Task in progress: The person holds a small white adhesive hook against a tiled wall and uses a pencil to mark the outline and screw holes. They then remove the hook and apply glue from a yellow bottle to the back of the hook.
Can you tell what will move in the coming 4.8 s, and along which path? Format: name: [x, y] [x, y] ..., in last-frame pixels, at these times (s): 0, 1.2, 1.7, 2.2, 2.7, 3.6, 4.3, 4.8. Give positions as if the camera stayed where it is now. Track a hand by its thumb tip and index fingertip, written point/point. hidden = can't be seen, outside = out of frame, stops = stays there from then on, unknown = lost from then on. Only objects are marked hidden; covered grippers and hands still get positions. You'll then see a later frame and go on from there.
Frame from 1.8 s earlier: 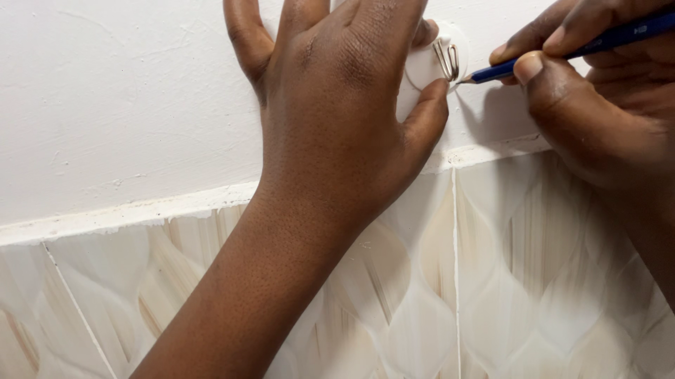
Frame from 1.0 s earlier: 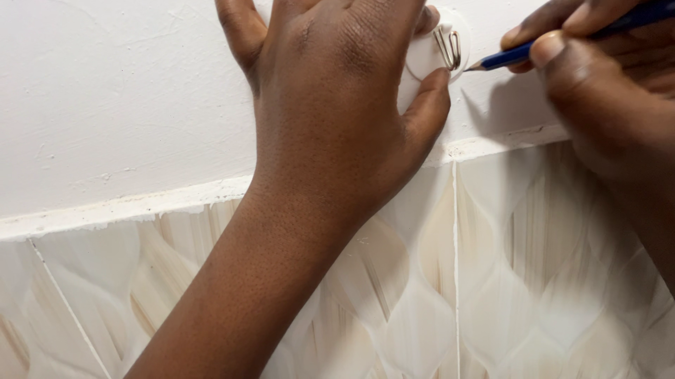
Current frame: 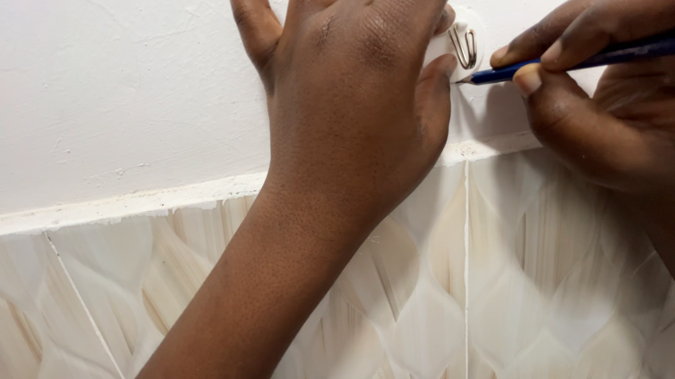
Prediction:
small white adhesive hook: [461, 45] [462, 47] [460, 46] [457, 46] [456, 44] [441, 47] stops
blue pencil with red end: [593, 59] [586, 41] [567, 8] outside outside outside outside outside
left hand: [431, 49]/[446, 12] [430, 50]/[445, 22] [439, 41]/outside [430, 43]/outside [435, 33]/outside [438, 60]/outside [435, 60]/outside [438, 47]/outside
right hand: [538, 73]/[562, 47] [574, 37]/[565, 27] [590, 10]/[518, 41] outside/[528, 22] outside/[490, 25] outside outside outside

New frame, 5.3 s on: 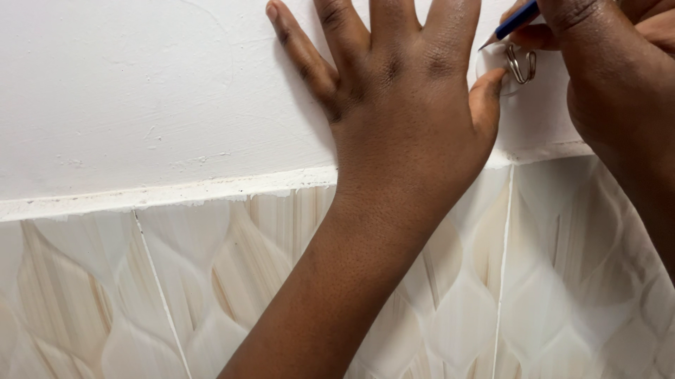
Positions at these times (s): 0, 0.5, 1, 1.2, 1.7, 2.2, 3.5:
blue pencil with red end: [521, 18] [530, 15] [530, 22] [527, 24] outside [527, 13] [571, 3]
right hand: outside/[534, 19] outside/[534, 19] [556, 38]/[515, 49] outside/[529, 20] outside outside/[532, 16] [509, 41]/[538, 6]

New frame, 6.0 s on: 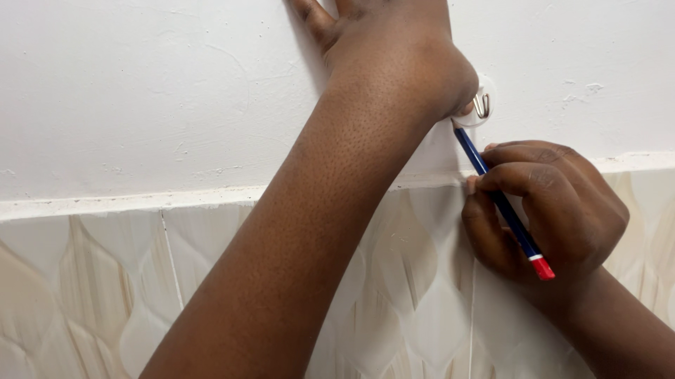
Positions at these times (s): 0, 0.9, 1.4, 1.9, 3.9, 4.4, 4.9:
blue pencil with red end: [504, 203] [522, 205] [524, 199] [524, 199] [546, 115] [542, 100] [559, 98]
right hand: [476, 174]/[490, 178] [490, 176]/[505, 179] [490, 172]/[505, 171] [494, 174]/[510, 173] [485, 123]/[533, 99] [477, 97]/[525, 93] [487, 95]/[540, 96]

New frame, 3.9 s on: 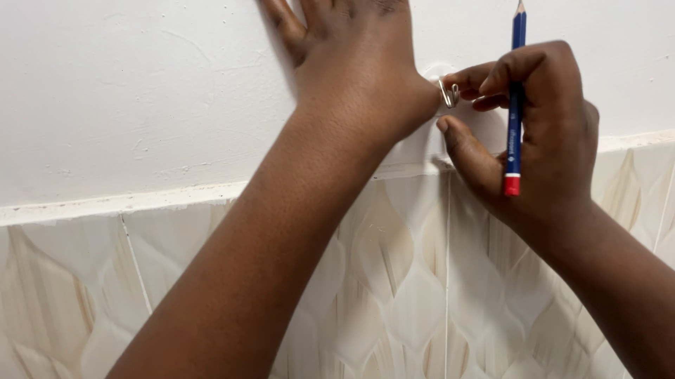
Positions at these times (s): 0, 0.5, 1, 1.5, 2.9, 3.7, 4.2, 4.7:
small white adhesive hook: [443, 89] [443, 84] [446, 83] [467, 86] outside outside outside outside
blue pencil with red end: [516, 100] [512, 86] [527, 83] [564, 93] outside outside outside outside
right hand: [459, 109]/[505, 85] [451, 84]/[497, 79] [460, 82]/[510, 82] [482, 83]/[542, 85] outside/[498, 372] outside outside outside

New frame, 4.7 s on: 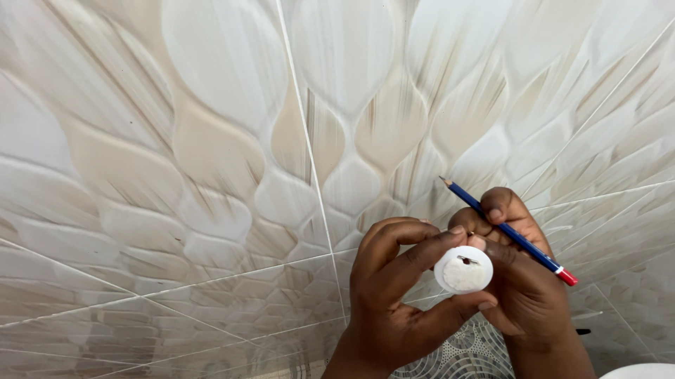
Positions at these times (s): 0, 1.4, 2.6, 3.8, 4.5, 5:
small white adhesive hook: [463, 270] [459, 286] outside outside outside outside
blue pencil with red end: [508, 231] [497, 266] outside outside outside outside
left hand: [496, 306]/[457, 241] [503, 325]/[450, 264] outside outside outside outside
right hand: [487, 236]/[495, 216] [458, 273]/[462, 252] outside outside outside outside

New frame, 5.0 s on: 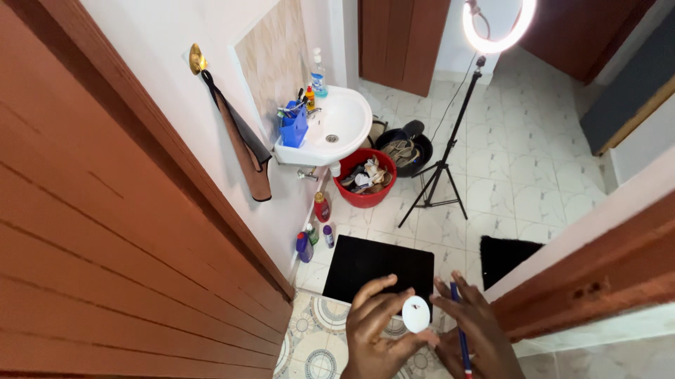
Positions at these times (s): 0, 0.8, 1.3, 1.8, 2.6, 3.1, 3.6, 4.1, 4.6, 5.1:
small white adhesive hook: [416, 314] [341, 164] [334, 115] [354, 77] [327, 72] [318, 73] [320, 70] stops
blue pencil with red end: [461, 328] [367, 171] [362, 111] [379, 72] [338, 78] [314, 106] [305, 107] stops
left hand: [439, 342]/[413, 290] [355, 175]/[340, 153] [348, 121]/[331, 109] [366, 81]/[350, 73] [336, 73]/[324, 70] [327, 73]/[315, 71] [329, 69]/[315, 68] stops
right hand: [430, 334]/[432, 294] [351, 186]/[351, 157] [349, 124]/[347, 104] [373, 78]/[365, 70] [335, 84]/[335, 87] [315, 109]/[315, 112] [309, 110]/[306, 111] [309, 112]/[308, 115] stops

